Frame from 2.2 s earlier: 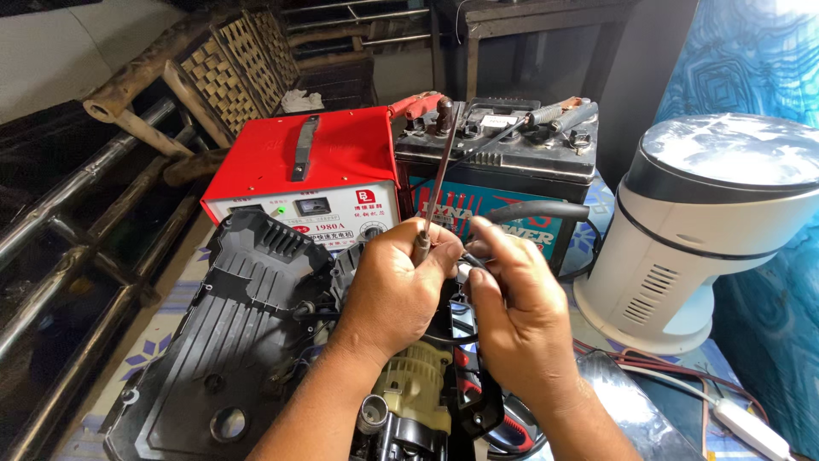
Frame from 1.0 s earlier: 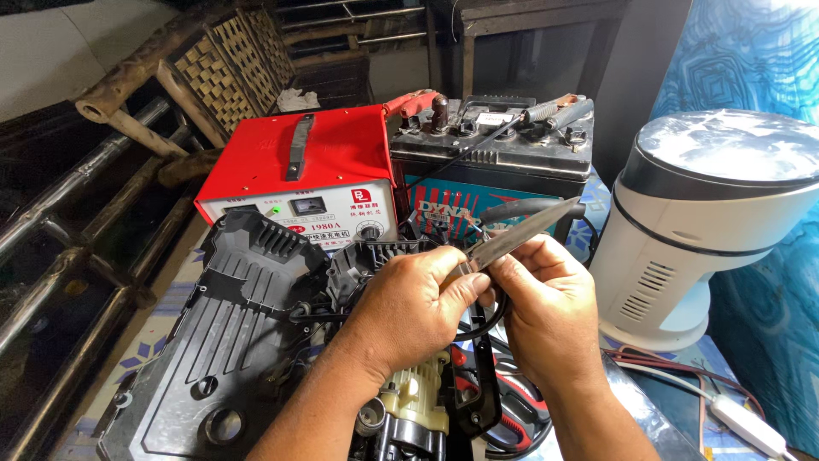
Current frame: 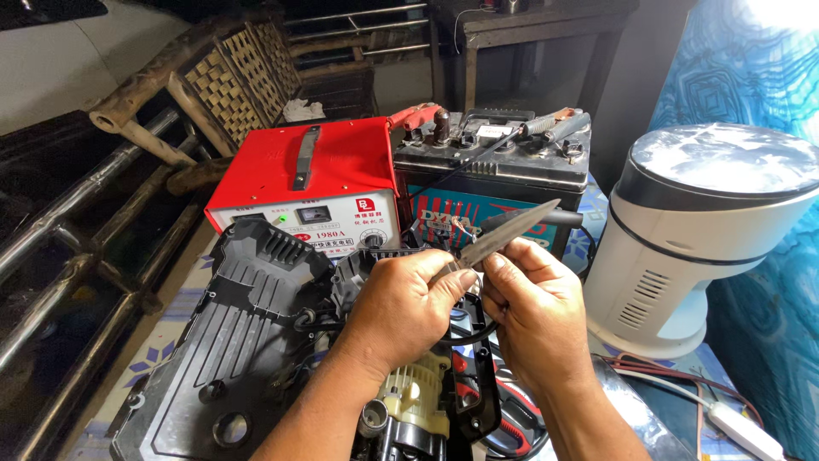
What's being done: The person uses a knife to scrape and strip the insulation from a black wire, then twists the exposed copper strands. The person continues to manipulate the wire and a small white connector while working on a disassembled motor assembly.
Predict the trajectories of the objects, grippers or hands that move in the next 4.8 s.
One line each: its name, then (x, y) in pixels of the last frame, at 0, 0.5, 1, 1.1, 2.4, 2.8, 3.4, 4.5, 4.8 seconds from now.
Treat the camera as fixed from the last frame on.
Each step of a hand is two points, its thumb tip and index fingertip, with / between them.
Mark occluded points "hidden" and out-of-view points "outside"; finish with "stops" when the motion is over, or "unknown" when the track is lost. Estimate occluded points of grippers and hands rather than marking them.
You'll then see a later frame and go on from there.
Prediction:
steel-bladed knife: (484, 246) (492, 237) (500, 258) (501, 257) (503, 260) (490, 249) (504, 256) stops
left hand: (469, 279)/(455, 288) (474, 274)/(471, 278) (485, 285)/(471, 295) (481, 283)/(467, 290) (484, 286)/(471, 287) (462, 260)/(446, 273) (488, 282)/(480, 284) (489, 283)/(477, 291) (484, 283)/(471, 288)
right hand: (495, 258)/(485, 247) (510, 258)/(504, 245) (507, 259)/(498, 247) (506, 260)/(498, 252) (514, 263)/(501, 265) (527, 255)/(510, 268) (522, 261)/(509, 266) (520, 263)/(507, 252) (518, 269)/(501, 255)

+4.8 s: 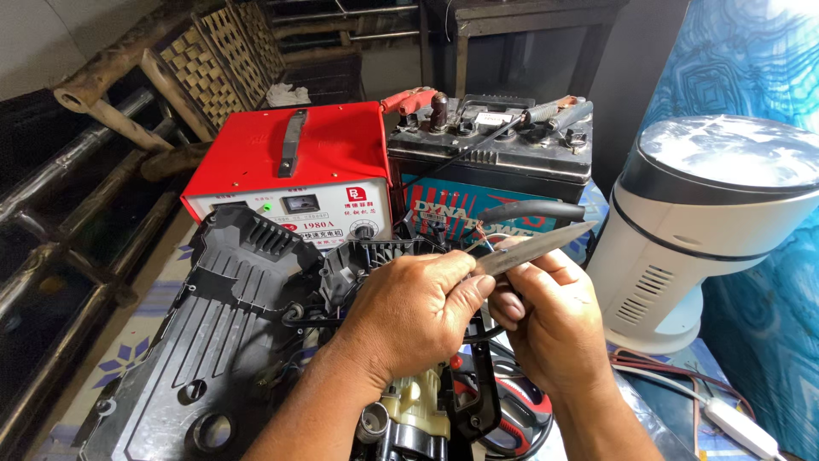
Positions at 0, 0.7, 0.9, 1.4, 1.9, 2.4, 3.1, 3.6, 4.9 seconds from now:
steel-bladed knife: (505, 257) (489, 235) (490, 234) (506, 260) (502, 262) (498, 257) (506, 258) (502, 263) (468, 228)
black electrical wire: (480, 337) (474, 336) (479, 338) (479, 342) (478, 346) (480, 345) (484, 344) (482, 348) (469, 354)
left hand: (488, 281)/(472, 285) (477, 262)/(456, 280) (477, 261)/(465, 267) (489, 284)/(474, 289) (484, 279)/(465, 287) (478, 274)/(458, 287) (488, 281)/(468, 290) (486, 282)/(462, 293) (459, 245)/(441, 277)
right hand: (520, 266)/(503, 251) (528, 258)/(516, 252) (522, 253)/(512, 249) (515, 261)/(506, 251) (508, 262)/(501, 256) (511, 262)/(502, 253) (518, 259)/(510, 250) (519, 265)/(512, 262) (539, 264)/(528, 274)

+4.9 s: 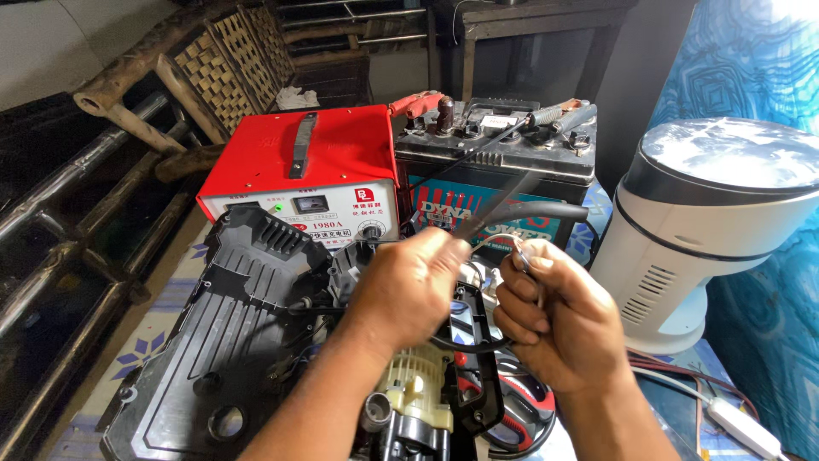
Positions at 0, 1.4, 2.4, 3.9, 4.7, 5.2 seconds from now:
steel-bladed knife: (473, 224) (456, 208) (454, 217) (442, 212) (442, 211) (454, 217)
left hand: (465, 241)/(446, 273) (452, 240)/(445, 252) (470, 262)/(469, 266) (469, 252)/(471, 257) (467, 262)/(464, 264) (475, 268)/(470, 273)
right hand: (543, 260)/(532, 270) (502, 268)/(497, 268) (492, 268)/(482, 263) (493, 273)/(484, 265) (504, 274)/(482, 255) (493, 279)/(486, 273)

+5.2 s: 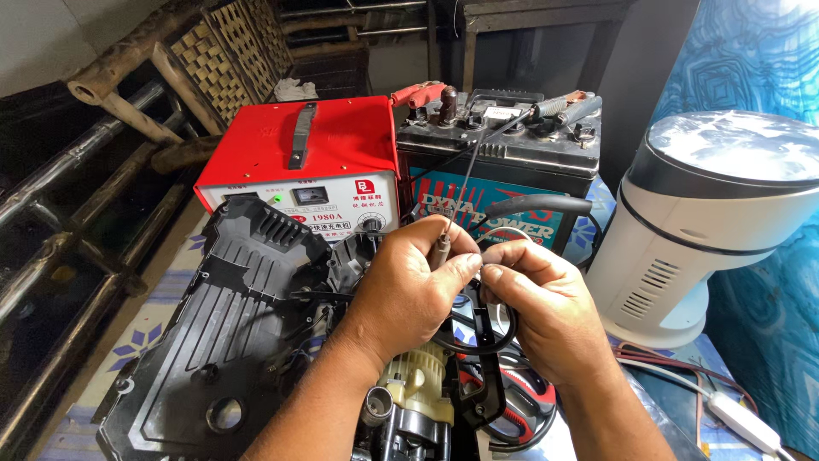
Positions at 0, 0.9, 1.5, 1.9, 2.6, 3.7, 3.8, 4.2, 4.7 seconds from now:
steel-bladed knife: (454, 209) (463, 215) (455, 209) (438, 203) (457, 205) (441, 204) stops
black electrical wire: (482, 350) (479, 342) (475, 340) (470, 329) (464, 348) (476, 350) (476, 350) (473, 339) (471, 343)
left hand: (476, 260)/(470, 266) (481, 270)/(483, 246) (470, 254)/(466, 257) (457, 245)/(455, 252) (435, 244)/(428, 244) (461, 252)/(458, 254) (459, 250)/(456, 252) (462, 242)/(457, 250) (454, 242)/(443, 251)
right hand: (493, 272)/(486, 266) (513, 250)/(504, 246) (498, 258)/(492, 247) (495, 259)/(489, 262) (462, 270)/(459, 277) (491, 267)/(483, 266) (484, 269)/(477, 267) (489, 264)/(485, 251) (490, 269)/(479, 253)

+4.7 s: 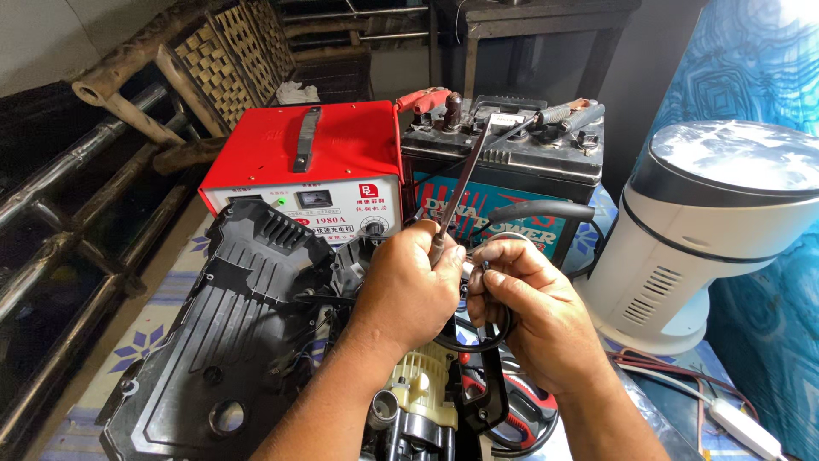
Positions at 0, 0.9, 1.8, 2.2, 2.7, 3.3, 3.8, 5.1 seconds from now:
steel-bladed knife: (452, 209) (473, 223) (440, 205) (461, 216) (463, 214) (451, 207) (507, 244) (508, 250)
left hand: (460, 248)/(448, 256) (475, 264)/(469, 269) (465, 243)/(455, 230) (473, 256)/(472, 246) (473, 255)/(468, 263) (466, 249)/(461, 260) (492, 279)/(493, 239) (490, 283)/(495, 235)
right hand: (495, 275)/(484, 259) (495, 271)/(478, 251) (506, 266)/(481, 248) (499, 273)/(474, 265) (494, 267)/(480, 281) (488, 267)/(474, 279) (503, 262)/(486, 259) (509, 260)/(498, 256)

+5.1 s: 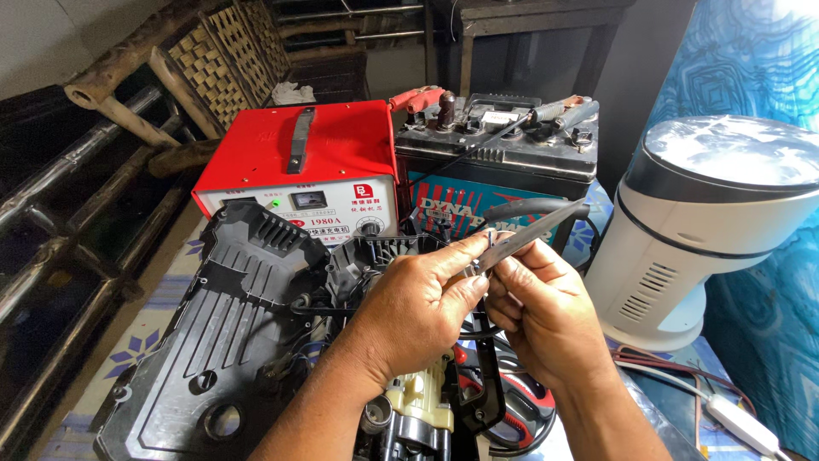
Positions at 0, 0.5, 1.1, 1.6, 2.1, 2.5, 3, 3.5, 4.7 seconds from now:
steel-bladed knife: (502, 248) (504, 245) (498, 243) (459, 210) (464, 213) (386, 183) (465, 215) (462, 206) (490, 231)
black electrical wire: (477, 334) (478, 331) (476, 334) (470, 340) (467, 344) (457, 343) (480, 335) stops
left hand: (484, 282)/(489, 234) (476, 282)/(482, 233) (474, 282)/(482, 233) (469, 262)/(473, 262) (473, 258)/(464, 264) (406, 222)/(406, 237) (480, 267)/(471, 269) (457, 251)/(449, 253) (487, 287)/(474, 266)
right hand: (503, 258)/(492, 254) (508, 257)/(495, 250) (513, 258)/(501, 256) (504, 266)/(492, 259) (492, 268)/(482, 262) (504, 267)/(496, 260) (506, 254)/(484, 244) (505, 257)/(479, 243) (498, 263)/(491, 248)

